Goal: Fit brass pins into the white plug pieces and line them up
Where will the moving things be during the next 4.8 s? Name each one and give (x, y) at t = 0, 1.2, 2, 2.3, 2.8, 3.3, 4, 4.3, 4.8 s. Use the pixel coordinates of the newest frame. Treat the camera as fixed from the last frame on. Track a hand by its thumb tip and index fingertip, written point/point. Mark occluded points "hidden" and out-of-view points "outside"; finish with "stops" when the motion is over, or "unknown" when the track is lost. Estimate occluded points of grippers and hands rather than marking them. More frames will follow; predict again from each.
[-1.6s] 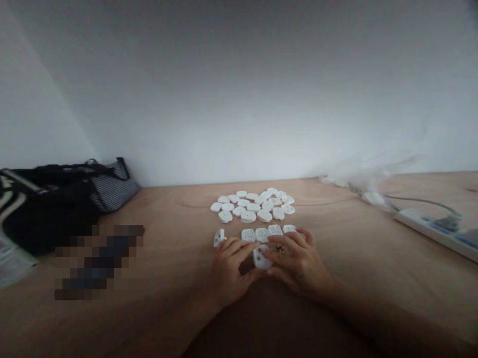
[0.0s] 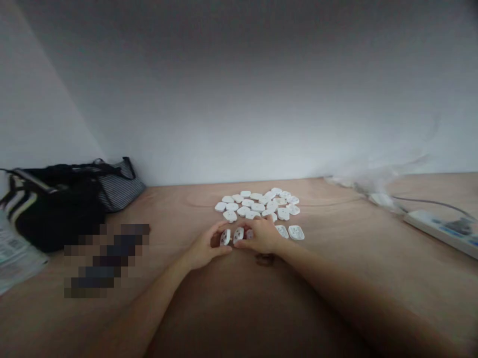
white plug piece: (250, 235) (277, 255) (273, 258) (272, 260) (270, 259) (269, 264) (277, 254) (275, 257) (271, 262)
brass pin: hidden (265, 266) (265, 258) (265, 260) (266, 259) (269, 257) (273, 255) (271, 257) (266, 262)
left hand: (231, 249)/(232, 222) (259, 258)/(261, 266) (262, 260)/(262, 265) (263, 260)/(262, 267) (269, 263)/(267, 249) (270, 262)/(268, 256) (263, 265)/(265, 267) (257, 252)/(259, 254) (262, 257)/(267, 258)
right hand: (239, 244)/(238, 226) (277, 270)/(273, 243) (275, 274)/(270, 248) (273, 273)/(269, 249) (270, 275)/(266, 249) (270, 279)/(265, 252) (282, 269)/(275, 246) (277, 274)/(271, 248) (273, 280)/(265, 251)

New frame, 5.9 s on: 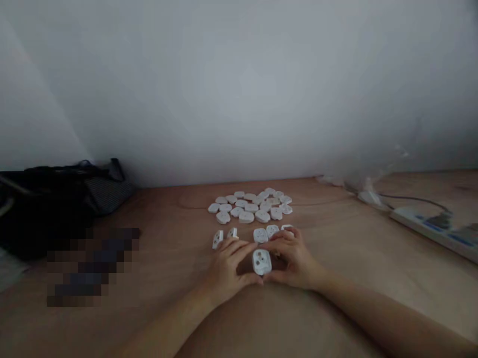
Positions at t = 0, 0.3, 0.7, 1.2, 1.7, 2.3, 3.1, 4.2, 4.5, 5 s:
white plug piece: (261, 262) (262, 263) (262, 265) (262, 265) (261, 265) (259, 260) (256, 255) (257, 229) (244, 234) (244, 234)
brass pin: hidden hidden hidden (272, 255) (269, 241) (265, 257) (260, 253) hidden hidden hidden
left hand: (265, 283)/(259, 244) (264, 280)/(262, 248) (263, 282)/(261, 250) (264, 284)/(262, 252) (263, 283)/(261, 251) (262, 277)/(259, 247) (260, 270)/(256, 245) (261, 295)/(269, 261) stops
right hand: (264, 280)/(259, 249) (268, 289)/(265, 247) (281, 248)/(276, 247) (278, 250)/(278, 254) (278, 242)/(271, 244) (266, 259)/(266, 260) (266, 269)/(260, 251) (257, 238)/(257, 222) (244, 244)/(244, 224) (260, 246)/(258, 231)

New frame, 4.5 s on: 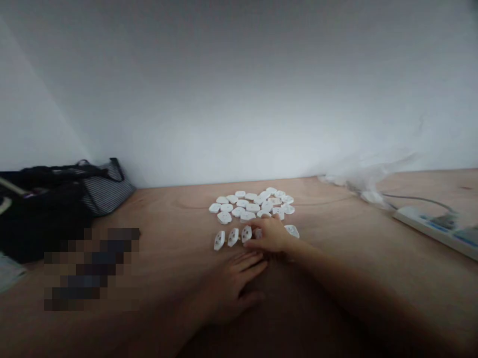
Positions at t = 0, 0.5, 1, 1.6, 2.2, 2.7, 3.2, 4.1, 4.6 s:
white plug piece: (258, 234) (263, 237) (277, 255) (275, 260) (271, 262) (272, 265) (284, 241) (276, 256) (269, 264)
brass pin: hidden hidden hidden hidden (264, 263) (265, 264) (279, 239) (270, 256) (264, 265)
left hand: (264, 299)/(271, 263) (265, 299)/(272, 264) (259, 278)/(266, 264) (259, 265)/(264, 269) (262, 265)/(265, 265) (266, 268)/(270, 264) (263, 272)/(270, 263) (256, 261)/(265, 261) (258, 262)/(262, 260)
right hand: (246, 244)/(245, 225) (262, 247)/(260, 231) (277, 268)/(274, 248) (277, 278)/(271, 252) (270, 281)/(265, 256) (270, 284)/(268, 257) (281, 252)/(283, 232) (276, 271)/(272, 247) (270, 281)/(265, 255)

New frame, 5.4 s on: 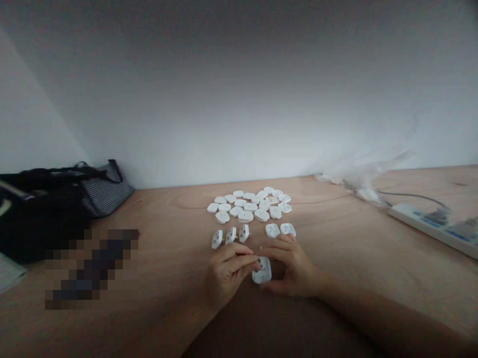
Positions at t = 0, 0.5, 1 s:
left hand: (259, 265)/(261, 260) (266, 291)/(261, 252) (259, 277)/(259, 252)
right hand: (262, 289)/(256, 259) (263, 289)/(256, 251) (283, 269)/(285, 254)

